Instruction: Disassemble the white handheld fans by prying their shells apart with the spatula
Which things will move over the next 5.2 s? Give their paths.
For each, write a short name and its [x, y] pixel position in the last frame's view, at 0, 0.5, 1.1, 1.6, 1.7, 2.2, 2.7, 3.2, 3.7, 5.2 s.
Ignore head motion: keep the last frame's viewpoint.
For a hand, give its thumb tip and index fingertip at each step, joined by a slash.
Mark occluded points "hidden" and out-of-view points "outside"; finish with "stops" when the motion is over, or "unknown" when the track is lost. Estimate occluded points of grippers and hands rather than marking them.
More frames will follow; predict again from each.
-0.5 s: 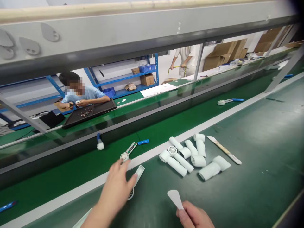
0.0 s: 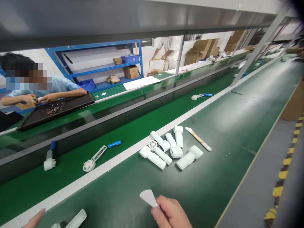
white plastic spatula: [149, 198] [170, 196] [170, 212] [170, 211] [170, 211] [171, 210] [142, 197] [145, 193] [145, 196] hidden
white handheld fan: [152, 158] [152, 161] [141, 202] [141, 203] [141, 203] [139, 204] [136, 204] [134, 201] [133, 204] outside
right hand: [152, 207]/[157, 220] [175, 207]/[170, 203] [181, 219]/[183, 227] [181, 219]/outside [181, 219]/outside [196, 227]/outside [184, 223]/[172, 221] outside/[159, 211] [180, 227]/[165, 211] [139, 198]/[138, 200]

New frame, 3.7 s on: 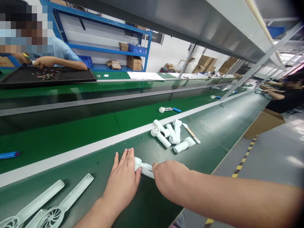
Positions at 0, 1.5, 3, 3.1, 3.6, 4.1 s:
white plastic spatula: [147, 167] hidden [174, 157] [173, 156] [183, 152] [175, 182]
white handheld fan: [143, 168] [146, 182] [83, 124] stops
white handheld fan: [161, 137] [161, 137] [161, 137] [161, 137] [161, 144] [155, 181]
left hand: [139, 167]/[135, 150] [136, 173]/[142, 161] [110, 154]/[109, 142] [130, 143]/[128, 136] [154, 143]/[160, 136] [148, 189]/[150, 184]
right hand: [176, 188]/[164, 178] [147, 164]/[146, 166] [177, 162]/[172, 165] [178, 161]/[173, 165] [185, 156]/[178, 155] [185, 183]/[180, 184]

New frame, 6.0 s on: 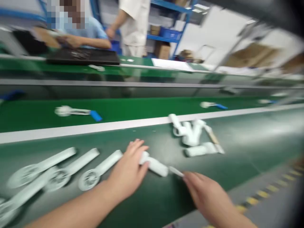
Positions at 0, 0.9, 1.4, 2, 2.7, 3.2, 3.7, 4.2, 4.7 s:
white plastic spatula: [176, 172] [165, 169] [162, 168] [170, 172] [160, 161] [156, 153] [154, 154] [161, 155] [167, 156]
white handheld fan: [153, 165] [156, 164] [155, 166] [154, 164] [152, 159] [155, 155] [154, 158] [156, 154] [159, 145]
left hand: [149, 163]/[151, 149] [145, 161]/[148, 141] [145, 160]/[147, 141] [146, 160]/[146, 140] [146, 151]/[143, 138] [146, 152]/[147, 138] [145, 152]/[146, 137] [144, 151]/[147, 137] [151, 150]/[150, 139]
right hand: [186, 181]/[180, 178] [188, 188]/[182, 187] [179, 180]/[174, 180] [185, 183]/[175, 177] [184, 185]/[175, 180] [172, 166]/[172, 169] [167, 164]/[166, 164] [159, 149]/[166, 145] [178, 161]/[178, 162]

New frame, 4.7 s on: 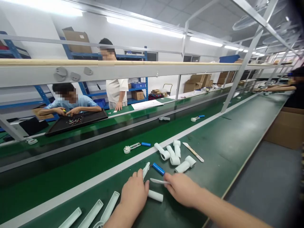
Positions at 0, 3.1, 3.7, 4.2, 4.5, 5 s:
white plastic spatula: [159, 182] [163, 188] [167, 204] [167, 205] [167, 206] [151, 201]
white handheld fan: [145, 172] hidden [38, 173] hidden hidden hidden
white handheld fan: [164, 118] [148, 192] [139, 201] [140, 199] [141, 199] [135, 196]
left hand: [145, 182]/[142, 172] [141, 211]/[142, 202] [136, 209]/[139, 194] [136, 208]/[135, 186] [136, 207]/[134, 186] [134, 205]/[131, 182]
right hand: [167, 183]/[168, 184] [173, 190]/[170, 193] [176, 201]/[173, 202] [184, 204]/[174, 202] [186, 209]/[171, 202] [174, 212]/[164, 206]

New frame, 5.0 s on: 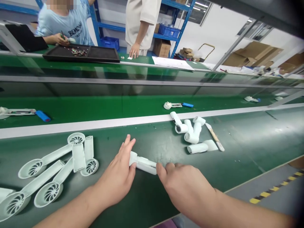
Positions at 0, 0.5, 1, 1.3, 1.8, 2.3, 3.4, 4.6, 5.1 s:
white plastic spatula: [152, 164] [159, 165] [170, 176] [166, 176] [147, 165] [128, 154] [164, 180] hidden hidden
white handheld fan: [142, 163] [143, 167] [145, 165] [145, 165] [139, 161] [131, 158] [143, 164] [142, 166] [141, 176]
left hand: [133, 163]/[136, 141] [133, 164]/[135, 142] [136, 165]/[138, 148] [136, 164]/[135, 143] [133, 162]/[125, 146] [132, 165]/[124, 161] [135, 162]/[141, 149] [137, 166]/[143, 149] [137, 174]/[141, 152]
right hand: [177, 185]/[167, 175] [185, 179]/[169, 167] [184, 183]/[180, 181] [185, 187]/[176, 181] [170, 176]/[163, 173] [149, 164]/[146, 164] [177, 189]/[181, 196] unknown

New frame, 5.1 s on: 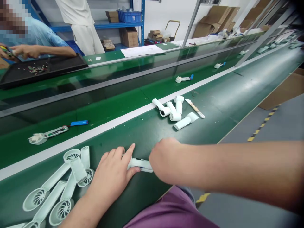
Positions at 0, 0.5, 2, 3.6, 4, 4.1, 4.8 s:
white plastic spatula: hidden hidden [151, 159] [169, 137] [170, 139] stops
white handheld fan: [139, 165] [136, 170] [126, 182] [86, 113] stops
white fan shell half with grille: hidden hidden [148, 196] hidden hidden [96, 168] [86, 160]
left hand: [135, 165]/[134, 146] [130, 168]/[124, 176] [133, 197]/[135, 180] [101, 154]/[96, 136] unknown

